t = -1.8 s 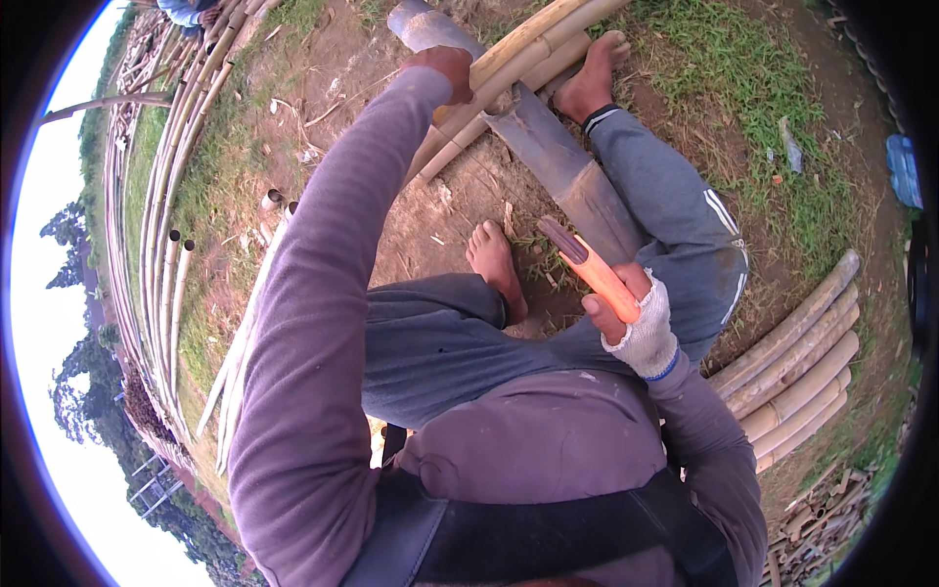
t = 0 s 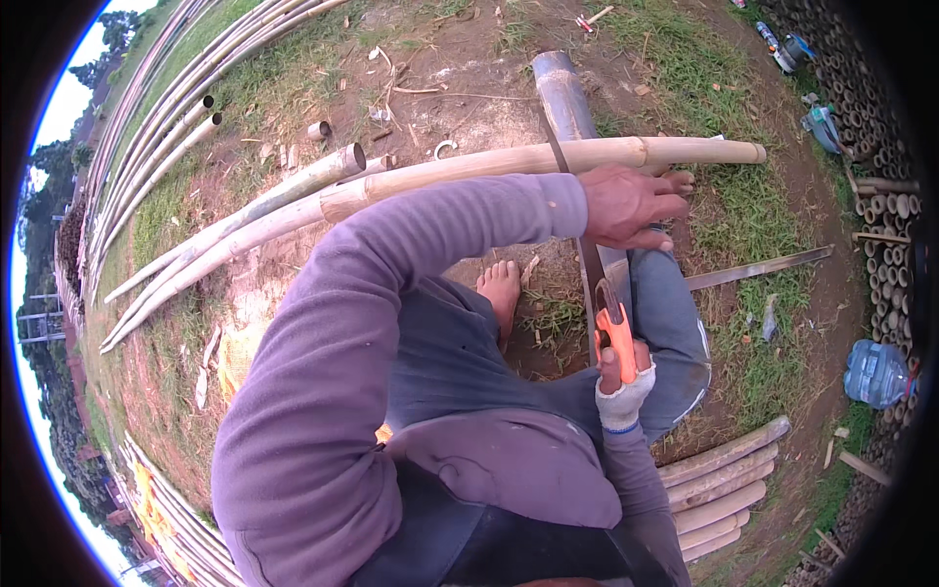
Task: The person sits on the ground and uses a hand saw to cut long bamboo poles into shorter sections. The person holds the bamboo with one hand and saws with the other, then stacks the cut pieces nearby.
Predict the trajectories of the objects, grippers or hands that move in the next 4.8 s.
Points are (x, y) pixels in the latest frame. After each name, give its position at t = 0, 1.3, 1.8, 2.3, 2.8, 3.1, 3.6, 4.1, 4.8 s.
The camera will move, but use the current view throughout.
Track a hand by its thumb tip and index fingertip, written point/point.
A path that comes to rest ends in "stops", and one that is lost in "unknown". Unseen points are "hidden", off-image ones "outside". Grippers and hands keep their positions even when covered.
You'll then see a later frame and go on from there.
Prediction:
hand saw with orange handle: (591, 264) (575, 216) (574, 210) (576, 210) (570, 198) (562, 173) (564, 187) (569, 204) (563, 156)
left hand: (664, 246)/(676, 209) (412, 190)/(415, 156) (410, 190)/(416, 152) (412, 191)/(416, 157) (411, 190)/(409, 158) (416, 191)/(413, 163) (413, 195)/(408, 167) (414, 194)/(411, 165) (419, 192)/(416, 162)
right hand: (605, 350)/(612, 349) (604, 291)/(618, 265) (607, 286)/(612, 266) (611, 287)/(615, 268) (604, 272)/(606, 259) (594, 241)/(595, 229) (597, 253)/(600, 241) (602, 278)/(605, 261) (598, 207)/(600, 204)

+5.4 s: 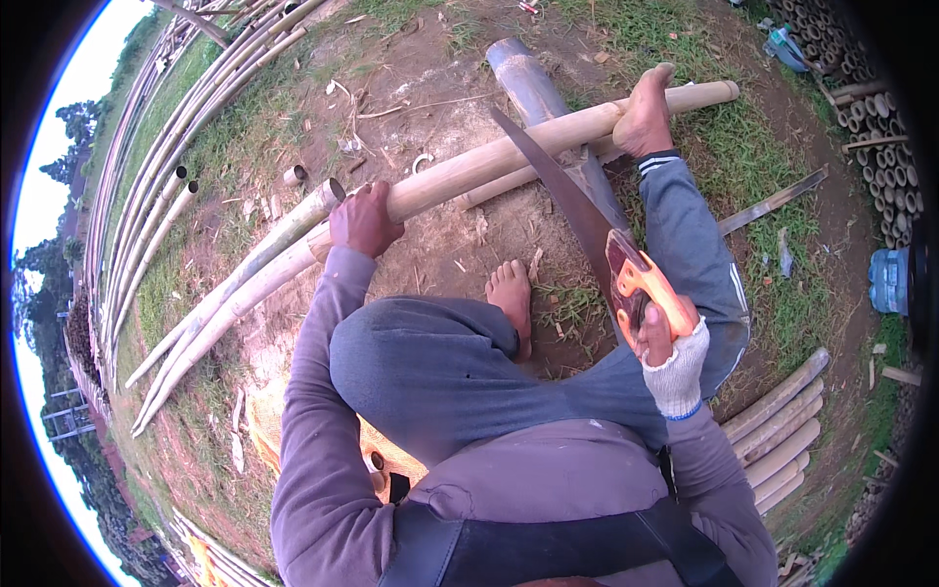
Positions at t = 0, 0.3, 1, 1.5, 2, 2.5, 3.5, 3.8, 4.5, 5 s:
hand saw with orange handle: (590, 227) (538, 132) (563, 194) (564, 190) (543, 152) (535, 131) (529, 127) (589, 246) (541, 152) (558, 184)
tan bamboo pole: (521, 148) (521, 146) (525, 142) (528, 142) (534, 137) (530, 140) (526, 146) (533, 143) (543, 139) (543, 140)
right hand: (651, 308)/(649, 306) (576, 182)/(589, 187) (602, 267)/(609, 261) (601, 259)/(611, 259) (575, 213)/(588, 215) (565, 172)/(578, 179) (560, 165)/(574, 166) (636, 338)/(635, 337) (575, 207)/(586, 210) (593, 249)/(601, 248)

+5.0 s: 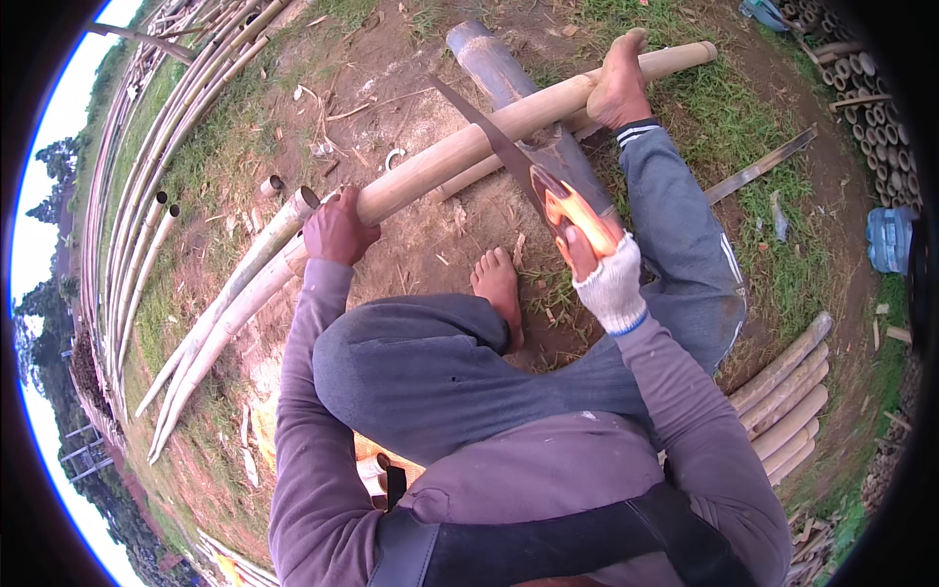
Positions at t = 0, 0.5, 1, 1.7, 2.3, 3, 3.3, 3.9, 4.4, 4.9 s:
hand saw with orange handle: (522, 170) (539, 198) (545, 213) (487, 129) (496, 143) (557, 224) (487, 131) (501, 160) (498, 152) (501, 141)
right hand: (567, 233)/(576, 231) (587, 268)/(595, 269) (591, 281)/(599, 281) (522, 170)/(536, 173) (533, 189)/(547, 188) (617, 300)/(623, 300) (519, 164)/(535, 167) (543, 206)/(556, 203) (534, 195)/(547, 194) (531, 185)/(548, 183)

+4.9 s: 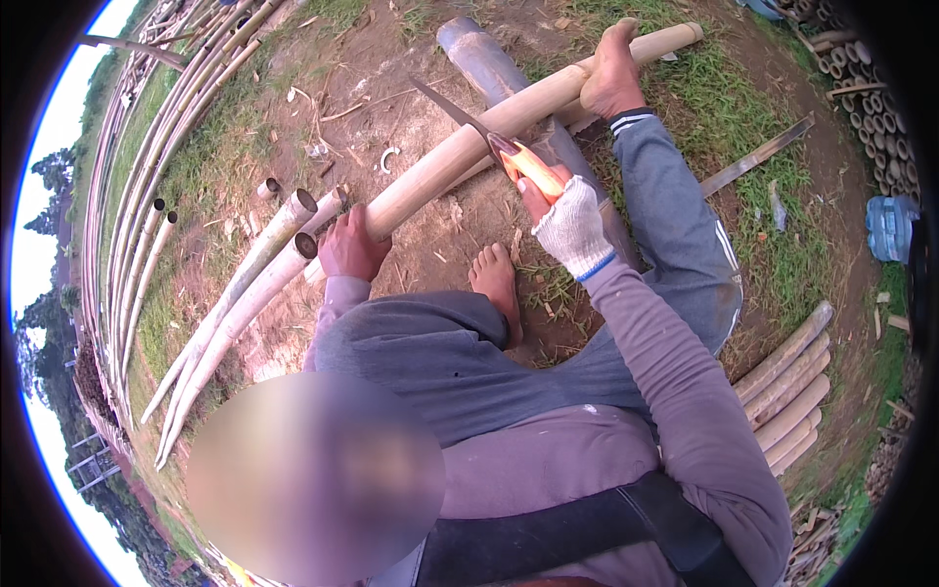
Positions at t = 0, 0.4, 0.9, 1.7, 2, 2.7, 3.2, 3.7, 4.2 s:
hand saw with orange handle: (490, 141) (482, 140) (480, 142) (504, 198) (468, 134) (450, 140) (504, 203) stops
tan bamboo pole: (511, 117) (507, 119) (501, 120) (560, 88) (560, 88) (560, 88) (579, 77) (616, 85) (800, 378)
short bamboo offcut: hidden hidden hidden (359, 248) (361, 342) (344, 497) (304, 487) hidden hidden
left hand: (385, 237)/(363, 210) (389, 244)/(367, 216) (392, 243)/(369, 218) (395, 291)/(370, 286) (406, 368)/(383, 361) (358, 482)/(355, 504) (316, 415)/(302, 353) (310, 374)/(304, 325) (418, 233)/(415, 173)
right hand: (522, 184)/(539, 181) (512, 189)/(533, 189) (515, 188)/(535, 188) (539, 278)/(547, 257) (567, 245)/(566, 238) (564, 250)/(565, 243) (549, 117)/(575, 122) (600, 74)/(602, 91) (782, 365)/(786, 364)

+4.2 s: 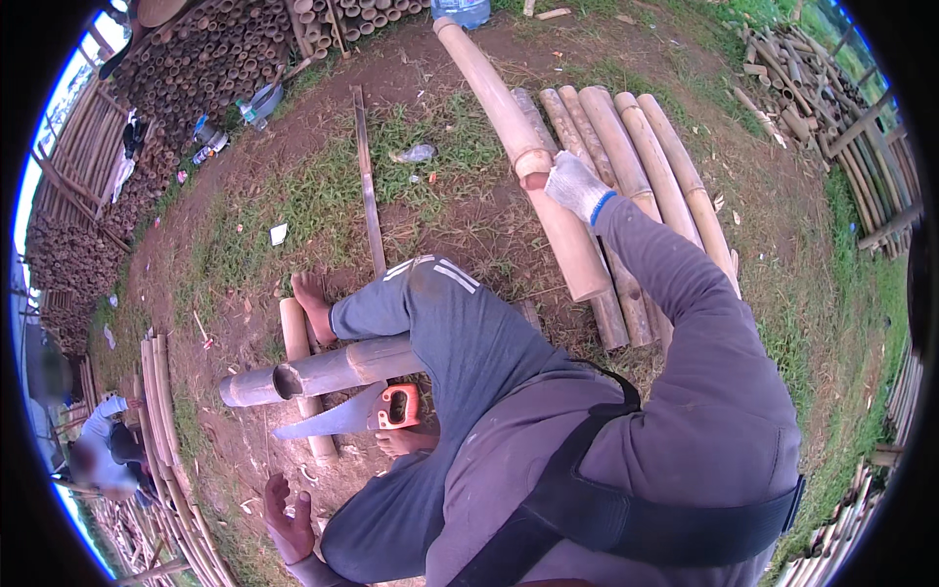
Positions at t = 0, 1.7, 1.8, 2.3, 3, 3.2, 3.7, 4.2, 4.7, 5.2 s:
tan bamboo pole: (531, 161) (684, 242) (681, 233) (674, 215) stops
cut tan bamboo section: (690, 183) (690, 183) (690, 183) (690, 183) (720, 237) (720, 237) (706, 232) (695, 211) (683, 188) (677, 161)
left hand: (304, 492)/(277, 474) (300, 482)/(293, 471) (303, 477)/(296, 466) (300, 466)/(291, 452) (292, 470)/(285, 460) (287, 456)/(280, 447) (227, 376)/(218, 359) (227, 396)/(212, 380) (284, 493)/(269, 486) (306, 484)/(293, 481)
right hand: (520, 184)/(534, 169) (721, 354)/(699, 333) (718, 339)/(695, 320) (716, 329)/(685, 318) (739, 365)/(716, 349) (742, 361)/(718, 343) (734, 357)/(709, 337) (755, 335)/(732, 334) (708, 292)/(718, 299) (712, 258)/(728, 254)

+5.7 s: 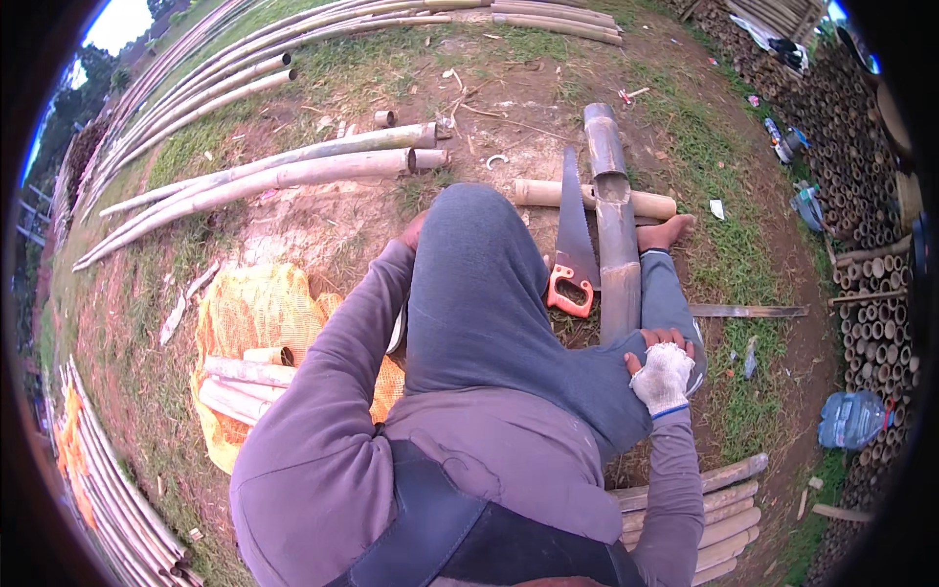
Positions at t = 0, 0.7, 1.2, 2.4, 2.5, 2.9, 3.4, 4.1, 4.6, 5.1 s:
long pale bamboo pole: (242, 186) (242, 186) (273, 161) (306, 133) (334, 123) (581, 148) (720, 139) (638, 185) (620, 189) (618, 189)
flat bamboo measuring strip: (745, 311) (745, 311) (745, 311) (745, 311) (745, 311) (745, 311) (745, 311) (754, 307) (750, 325) (783, 266)
left hand: (454, 200)/(470, 202) (445, 217)/(450, 226) (377, 158)/(379, 178) (423, 238)/(408, 216) (377, 243)/(362, 191) (405, 238)/(412, 209) (655, 197)/(644, 166) (528, 211)/(532, 172) (495, 209)/(499, 178) (460, 211)/(468, 178)
right hand: (633, 360)/(650, 336) (657, 328)/(670, 308) (642, 336)/(653, 323) (596, 192)/(596, 199) (632, 194)/(631, 200) (730, 215)/(725, 216) (669, 295)/(682, 294) (696, 320)/(699, 329) (711, 342)/(707, 348) (745, 271)/(741, 280)

